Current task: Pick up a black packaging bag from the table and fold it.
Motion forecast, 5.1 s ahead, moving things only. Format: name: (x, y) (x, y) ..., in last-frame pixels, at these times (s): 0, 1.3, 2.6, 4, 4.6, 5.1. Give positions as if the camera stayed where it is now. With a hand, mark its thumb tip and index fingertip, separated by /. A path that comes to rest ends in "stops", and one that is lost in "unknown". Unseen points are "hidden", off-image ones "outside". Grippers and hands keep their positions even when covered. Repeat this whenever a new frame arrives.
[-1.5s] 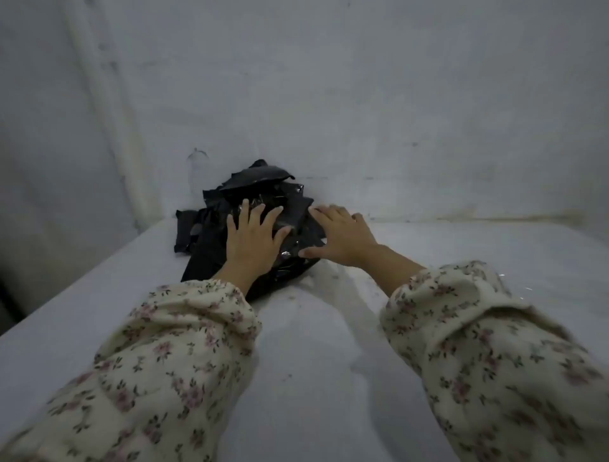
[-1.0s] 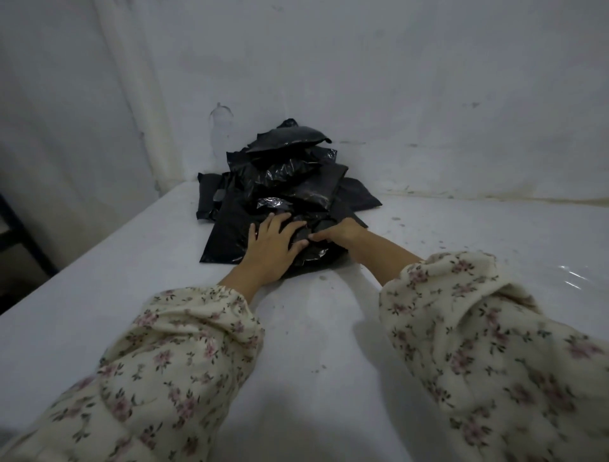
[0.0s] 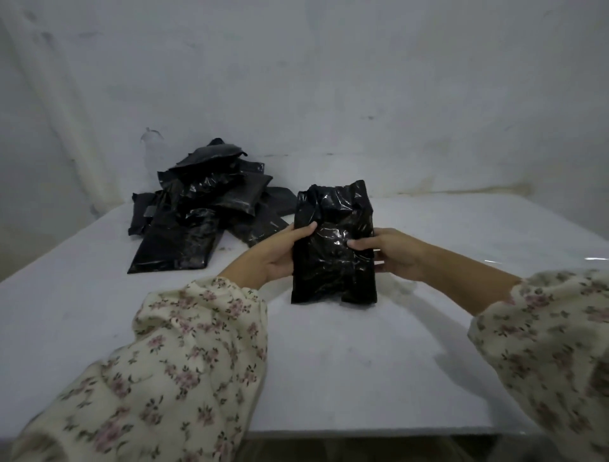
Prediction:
black plastic packaging bag: (333, 244) (328, 227) (361, 277) (333, 293) (344, 290) (392, 272)
left hand: (319, 228)/(326, 222) (332, 202)/(317, 211) (274, 265)/(287, 265) (306, 270)/(311, 278) (340, 306)/(346, 267) (385, 283)/(394, 254)
right hand: (347, 247)/(342, 241) (341, 216)/(333, 207) (376, 252)/(370, 254) (364, 274)/(351, 275) (379, 286)/(357, 282) (423, 248)/(411, 240)

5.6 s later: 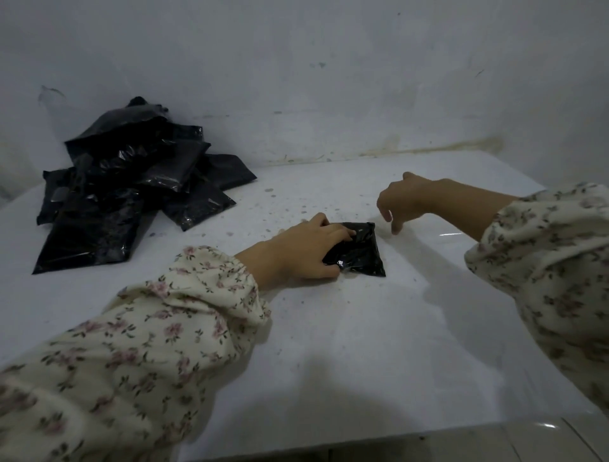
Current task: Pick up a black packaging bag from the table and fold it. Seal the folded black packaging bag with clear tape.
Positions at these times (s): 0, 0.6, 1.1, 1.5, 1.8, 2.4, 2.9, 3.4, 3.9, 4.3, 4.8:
strip of clear tape: (396, 236) (396, 229) (397, 216) (395, 214) (392, 203) (356, 193) (373, 186) (375, 166) (367, 170) (365, 170) (357, 175)
left hand: (339, 267)/(349, 238) (346, 267)/(354, 240) (345, 266)/(355, 235) (361, 261)/(355, 236) (374, 243)/(357, 239) (359, 194)/(345, 183) (370, 185)/(370, 196) (354, 172)/(370, 172) (349, 174)/(355, 167) (335, 169)/(351, 172) (325, 169)/(353, 178)
right hand: (389, 234)/(392, 216) (388, 225)/(400, 220) (388, 210)/(395, 204) (387, 208)/(395, 206) (386, 198)/(393, 195) (347, 186)/(354, 189) (358, 182)/(369, 181) (379, 157)/(388, 176) (384, 158)/(387, 174) (387, 141)/(388, 158) (374, 171)/(370, 151)

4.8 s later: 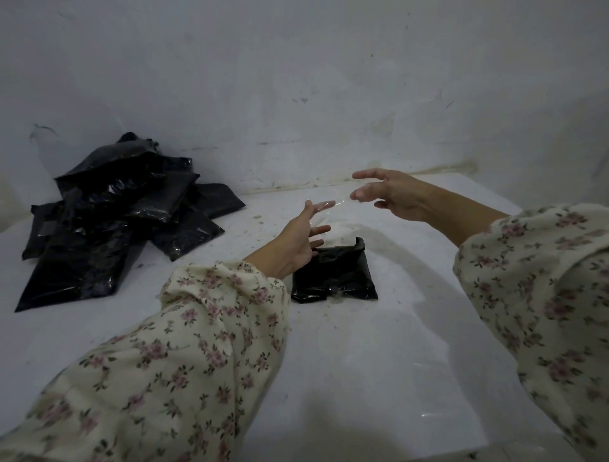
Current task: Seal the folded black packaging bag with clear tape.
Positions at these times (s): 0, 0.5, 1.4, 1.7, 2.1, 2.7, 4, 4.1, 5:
strip of clear tape: (340, 203) (343, 210) (348, 222) (340, 214) (339, 214) (354, 215) (349, 208) (348, 209) (365, 202)
left hand: (309, 198)/(336, 205) (312, 199)/(337, 205) (315, 204)/(339, 209) (315, 194)/(333, 194) (321, 197)/(343, 195) (339, 212)/(352, 201) (341, 228)/(357, 207) (342, 234)/(358, 208) (334, 241)/(356, 212)
right hand: (355, 199)/(351, 180) (364, 215)/(354, 197) (376, 230)/(358, 212) (375, 223)/(353, 189) (386, 216)/(358, 190) (365, 192)/(363, 192) (351, 187)/(360, 186) (350, 184)/(363, 188) (357, 179)/(369, 192)

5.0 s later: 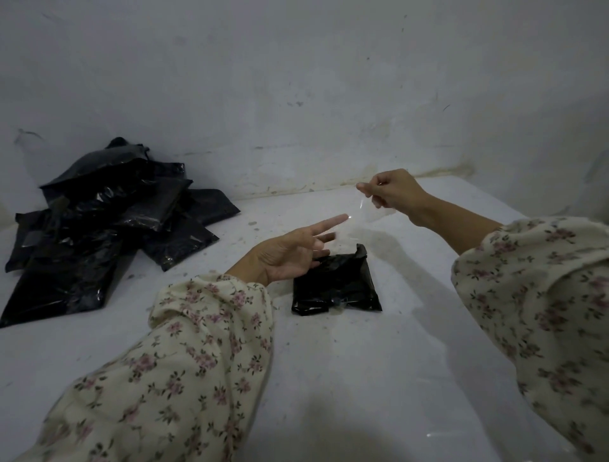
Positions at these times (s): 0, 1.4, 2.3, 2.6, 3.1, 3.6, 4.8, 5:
strip of clear tape: (364, 210) (369, 200) (348, 224) (345, 218) (346, 215) (349, 218) (346, 227) (342, 218)
left hand: (333, 252)/(355, 220) (353, 221)/(355, 227) (335, 222)/(340, 227) (346, 224)/(351, 226) (335, 211)/(354, 227) (333, 207)/(363, 232) (336, 226)/(342, 231) (331, 217)/(338, 222)
right hand: (355, 185)/(368, 198) (381, 153)/(391, 169) (393, 155)/(391, 185) (349, 206)/(352, 205) (364, 225)/(360, 219) (359, 217)/(357, 215) (360, 210)/(358, 218) (361, 215)/(356, 222)

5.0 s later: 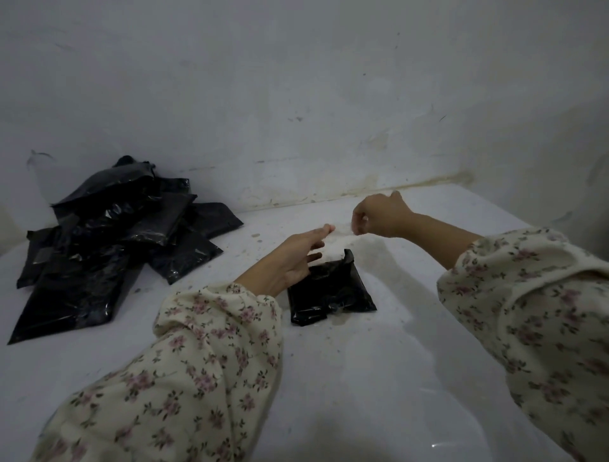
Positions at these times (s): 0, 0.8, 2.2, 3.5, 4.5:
black plastic packaging bag: (330, 291) (330, 291) (320, 284) stops
strip of clear tape: (343, 229) (328, 227) (333, 231) (341, 232) (344, 229)
left hand: (332, 228)/(339, 234) (319, 228)/(330, 236) (335, 226)/(342, 229) (338, 230)/(344, 237) (341, 232)/(347, 241)
right hand: (361, 225)/(357, 232) (336, 229)/(340, 222) (327, 227)/(336, 231) (349, 226)/(344, 225) (352, 220)/(348, 221)

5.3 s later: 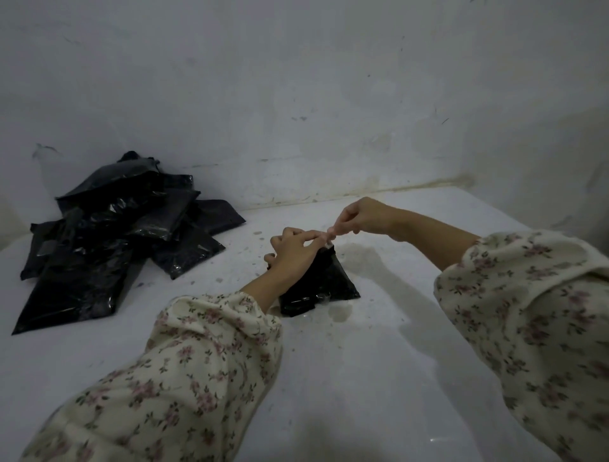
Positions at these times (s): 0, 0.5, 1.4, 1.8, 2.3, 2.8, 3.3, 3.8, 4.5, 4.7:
strip of clear tape: (330, 235) (340, 230) (338, 233) (338, 233) (338, 232) (338, 250) (331, 241) (336, 229) (343, 232) (342, 232)
small piece of clear tape: hidden hidden hidden hidden hidden (400, 210) (377, 216) (379, 260) stops
left hand: (331, 233)/(332, 241) (334, 231)/(345, 240) (329, 230)/(333, 253) (327, 230)/(332, 251) (326, 229)/(336, 250) (332, 233)/(327, 259) (322, 215)/(343, 244) (321, 209)/(349, 227) (327, 209)/(356, 230) (327, 208)/(355, 229)
right hand: (329, 231)/(337, 235) (338, 223)/(343, 227) (347, 224)/(352, 228) (344, 223)/(349, 228) (347, 223)/(348, 222) (404, 206)/(410, 212) (375, 206)/(375, 215) (402, 261)/(384, 258) (401, 265)/(379, 258) (383, 252)/(386, 249)

